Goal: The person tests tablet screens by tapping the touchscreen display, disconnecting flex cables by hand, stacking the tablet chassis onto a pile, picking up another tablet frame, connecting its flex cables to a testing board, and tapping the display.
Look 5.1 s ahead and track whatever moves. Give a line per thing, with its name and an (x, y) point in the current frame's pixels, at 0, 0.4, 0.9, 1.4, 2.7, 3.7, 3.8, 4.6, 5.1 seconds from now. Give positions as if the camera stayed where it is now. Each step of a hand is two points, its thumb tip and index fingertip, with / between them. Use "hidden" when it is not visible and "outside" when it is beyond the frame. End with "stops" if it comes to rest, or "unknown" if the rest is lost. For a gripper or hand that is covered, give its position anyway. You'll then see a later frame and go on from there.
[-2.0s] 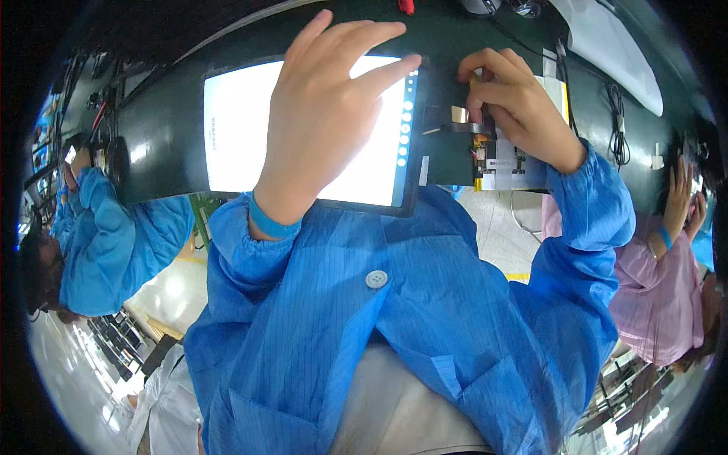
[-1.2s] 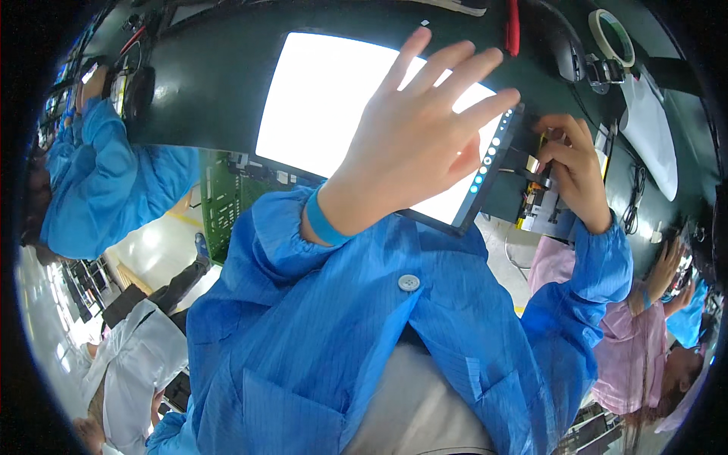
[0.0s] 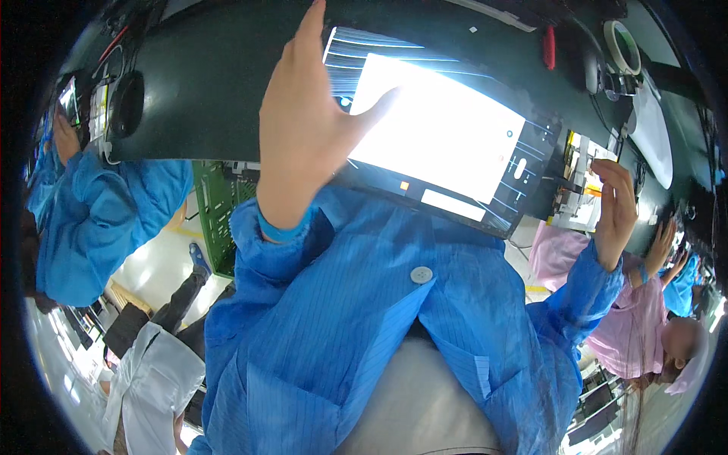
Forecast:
black tablet screen assembly: (432, 127) (432, 127) (432, 127) (432, 127) (432, 127) (432, 127) (424, 133) (497, 88) (419, 136)
left hand: (383, 90)/(327, 3) (342, 104)/(307, 26) (400, 97)/(320, 4) (520, 176)/(540, 124) (575, 189)/(573, 183) (555, 175)/(612, 138) (491, 192)/(559, 135) (440, 163)/(434, 26) (482, 94)/(506, 50)
right hand: (605, 183)/(594, 169) (603, 184)/(590, 171) (599, 169)/(581, 151) (603, 170)/(588, 165) (567, 210)/(568, 192) (561, 217)/(563, 186) (533, 219)/(533, 186) (560, 235)/(635, 232) (519, 171)/(542, 114)

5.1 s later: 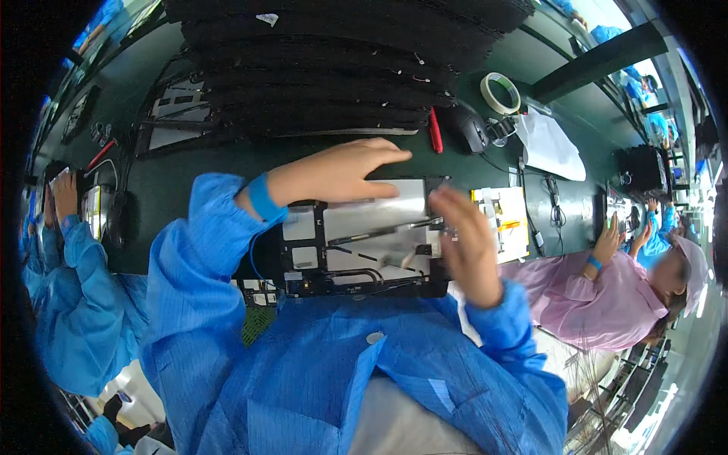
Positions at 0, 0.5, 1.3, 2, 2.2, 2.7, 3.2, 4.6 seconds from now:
black tablet screen assembly: (364, 237) (361, 237) (364, 239) (377, 241) (426, 259) (569, 115) (464, 25) hidden
red pen: (436, 130) (456, 133) (481, 304) (478, 315) (523, 322) (664, 183) (510, 31) (436, 116)
left hand: (397, 196)/(407, 156) (288, 169)/(302, 143) (261, 205)/(254, 180) (276, 260)/(269, 207) (345, 296)/(303, 204) (470, 200)/(444, 122) (416, 210)/(406, 154) (133, 49)/(123, 30)
right hand: (437, 237)/(435, 194) (450, 122)/(444, 110) (447, 258)/(454, 277) (469, 279)/(479, 271) (511, 295)/(528, 282) (641, 147)/(648, 142) (487, 20)/(496, 22) outside

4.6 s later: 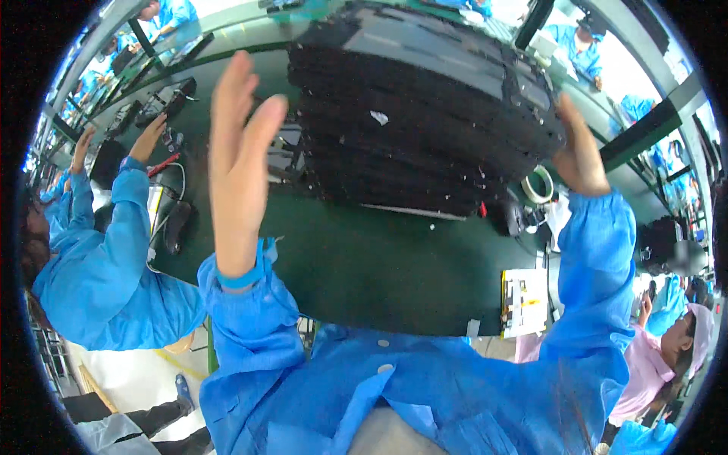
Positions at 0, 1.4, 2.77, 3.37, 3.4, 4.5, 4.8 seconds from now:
black tablet screen assembly: (438, 51) (418, 296) (366, 301) (429, 288) (425, 289) stops
left hand: (273, 97)/(246, 63) (370, 335)/(359, 288) (388, 354)/(379, 261) (439, 347)/(475, 311) (434, 348)/(474, 316) (500, 304)/(499, 292) (503, 312)/(502, 297)
right hand: (563, 101)/(536, 97) (496, 296)/(503, 271) (409, 313)/(410, 262) (471, 310)/(489, 273) (481, 311)/(499, 277) (506, 323)/(524, 299) (507, 315)/(511, 312)

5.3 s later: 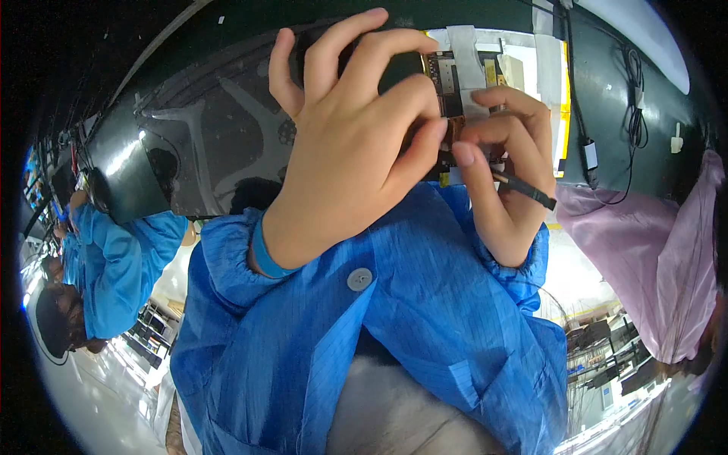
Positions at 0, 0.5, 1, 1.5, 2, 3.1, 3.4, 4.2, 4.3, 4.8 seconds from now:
black tablet screen assembly: (267, 125) (267, 125) (267, 125) (267, 125) (246, 124) (260, 128) stops
left hand: (441, 126)/(425, 76) (435, 113)/(410, 57) (444, 118)/(411, 50) (451, 122)/(420, 21) (331, 80)/(331, 20) (423, 124)/(430, 120) (421, 128)/(426, 126) (426, 126)/(428, 121) (435, 134)/(440, 115) (159, 136)/(135, 121)
right hand: (446, 150)/(464, 132) (456, 146)/(480, 114) (455, 148)/(451, 112) (514, 176)/(503, 161) (525, 148)/(507, 128) (482, 150)/(476, 126) (476, 156)/(468, 126) (489, 152)/(473, 114) (532, 113)/(526, 61) (533, 90)/(507, 52)

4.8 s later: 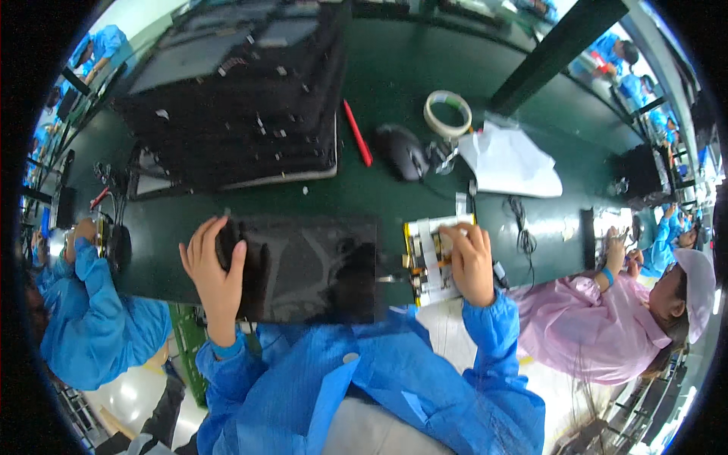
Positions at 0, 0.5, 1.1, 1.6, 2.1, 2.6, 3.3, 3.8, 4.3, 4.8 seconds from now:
black tablet screen assembly: (301, 271) (301, 271) (301, 271) (295, 276) (285, 270) (270, 264) (270, 264) (270, 264) (304, 271) (311, 269)
clear protective film: hidden hidden hidden hidden hidden hidden hidden (322, 271) (309, 300) (292, 349)
left hand: (240, 242)/(222, 219) (233, 229)/(227, 204) (330, 314)/(336, 283) (237, 298)/(215, 253) (226, 236)/(225, 213) (231, 311)/(236, 312) (205, 352)/(179, 240) (182, 244)/(190, 207) (197, 252)/(209, 220) (210, 245)/(221, 219)
right hand: (460, 247)/(444, 229) (471, 243)/(457, 226) (454, 271)/(445, 258) (379, 298)/(368, 282) (381, 287)/(371, 270) (385, 265)/(378, 243) (367, 309)/(356, 302) (374, 310)/(366, 314) (364, 306)/(354, 307) (313, 376)/(292, 351)

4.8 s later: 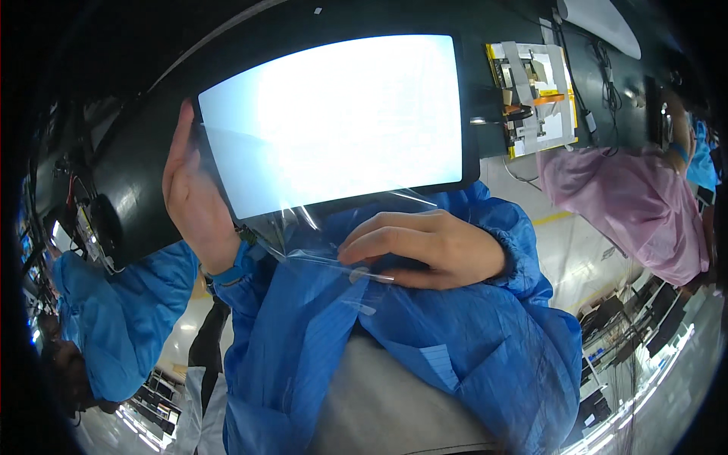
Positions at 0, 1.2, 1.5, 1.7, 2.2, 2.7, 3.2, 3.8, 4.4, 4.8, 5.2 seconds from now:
black tablet screen assembly: (341, 125) (321, 123) (321, 123) (332, 118) (341, 122) (337, 131) (361, 118) stops
clear protective film: (341, 248) (408, 150) (429, 131) (429, 131) (429, 131) (429, 131) (365, 120) (330, 146) (382, 121) stops
left hand: (185, 150)/(193, 108) (363, 265)/(343, 244) (191, 171)/(177, 133) (239, 159)/(210, 123) (243, 178)/(207, 130) (192, 183)/(197, 120) (277, 198)/(268, 165) (306, 187)/(186, 131) (389, 145)/(385, 99) (405, 103)/(444, 57) (397, 30)/outside
right hand: (381, 285)/(346, 259) (427, 163)/(410, 163) (492, 92)/(498, 97) (505, 84)/(508, 87) (498, 80)/(503, 83) (507, 67)/(489, 56) (387, 78)/(379, 58) (443, 102)/(385, 24) (536, 153)/(508, 141) (567, 171)/(553, 161) (607, 176)/(586, 150)

